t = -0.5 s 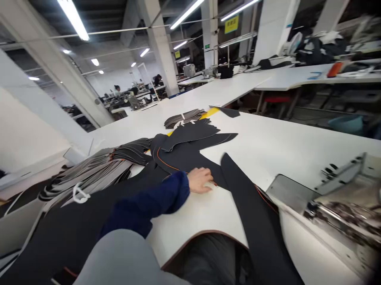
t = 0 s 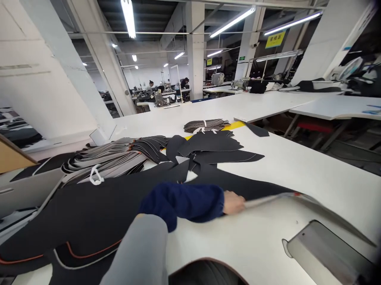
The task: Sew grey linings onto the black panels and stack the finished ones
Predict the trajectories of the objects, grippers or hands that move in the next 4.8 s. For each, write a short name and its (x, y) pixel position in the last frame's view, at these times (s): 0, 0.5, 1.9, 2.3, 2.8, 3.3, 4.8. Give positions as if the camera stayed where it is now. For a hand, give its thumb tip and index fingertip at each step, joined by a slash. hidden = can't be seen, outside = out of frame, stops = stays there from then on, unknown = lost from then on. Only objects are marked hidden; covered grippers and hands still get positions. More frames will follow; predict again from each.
black panel with orange piping: (262, 194) (259, 198) (282, 236) (289, 239) (292, 237) (292, 236) (303, 227)
grey lining piece: hidden hidden outside outside outside outside (315, 273)
left hand: (241, 207)/(238, 207) (209, 152)/(212, 148) outside outside outside outside outside

